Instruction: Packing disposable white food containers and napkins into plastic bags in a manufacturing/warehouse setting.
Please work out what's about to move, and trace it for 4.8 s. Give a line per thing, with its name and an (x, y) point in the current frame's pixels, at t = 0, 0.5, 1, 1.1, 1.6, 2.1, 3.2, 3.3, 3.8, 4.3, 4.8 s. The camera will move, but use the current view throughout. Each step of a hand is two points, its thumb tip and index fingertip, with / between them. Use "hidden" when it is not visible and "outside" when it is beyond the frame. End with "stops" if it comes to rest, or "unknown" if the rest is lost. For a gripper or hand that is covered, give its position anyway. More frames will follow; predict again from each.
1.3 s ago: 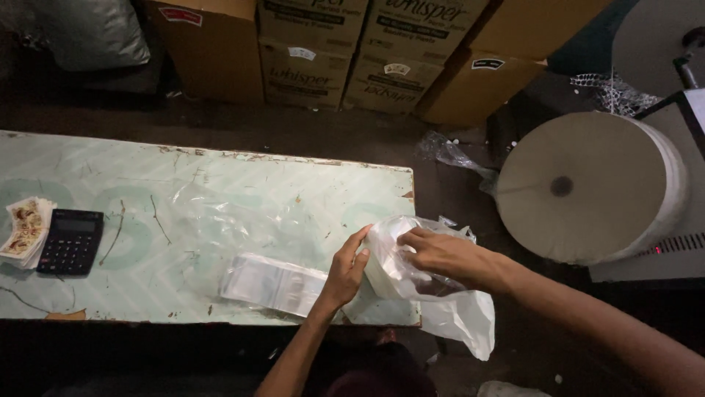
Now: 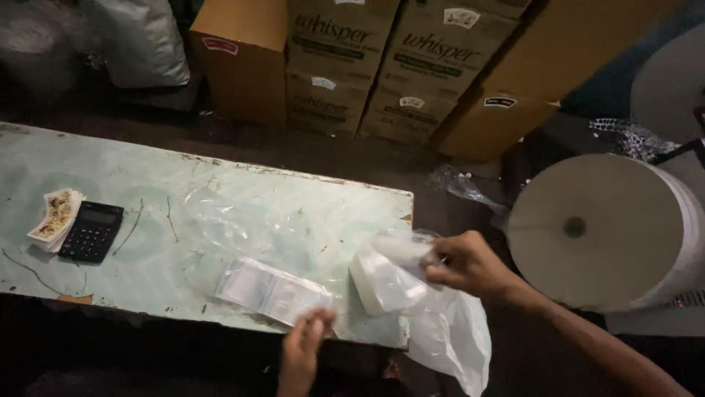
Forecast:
bundle of clear plastic pouches: (405, 256) (497, 343) (508, 369) (507, 368) (510, 367) (490, 365) (506, 351) (517, 358) (472, 353) (463, 356) (444, 363)
left hand: (315, 321)/(325, 311) (506, 357)/(478, 308) (543, 390)/(504, 335) (539, 389)/(494, 329) (515, 385)/(480, 324) (502, 369)/(461, 313) (499, 335)/(515, 309) (501, 338)/(521, 317) (455, 349)/(464, 340) (471, 354)/(458, 305) (452, 374)/(436, 315)
right hand: (425, 271)/(427, 269) outside outside/(516, 369) outside/(513, 367) (522, 396)/(511, 365) (498, 374)/(487, 380) (581, 378)/(595, 356) (550, 352)/(564, 332) (503, 366)/(515, 342) (480, 355)/(468, 335) (464, 365)/(463, 350)

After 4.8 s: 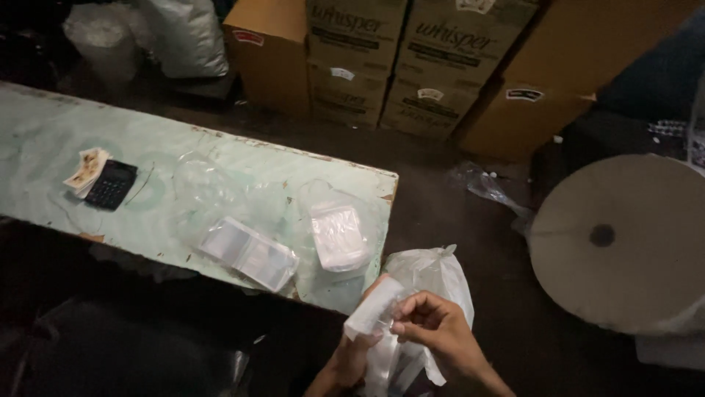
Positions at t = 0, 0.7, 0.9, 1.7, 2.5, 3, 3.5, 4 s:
bundle of clear plastic pouches: (379, 324) (363, 328) (361, 330) (343, 330) (279, 344) (254, 302) (264, 264) (266, 267)
left hand: (377, 330)/(384, 283) (365, 336)/(357, 280) (364, 337)/(355, 282) (339, 335)/(352, 305) (287, 343)/(309, 336) (219, 302)/(230, 296) (231, 250)/(231, 230) (253, 287)/(271, 243)
right hand: (397, 328)/(401, 316) (380, 321)/(378, 319) (373, 320)/(370, 322) (356, 320)/(358, 289) (293, 336)/(292, 331) (291, 297)/(294, 297) (293, 282)/(297, 279) (285, 275)/(315, 256)

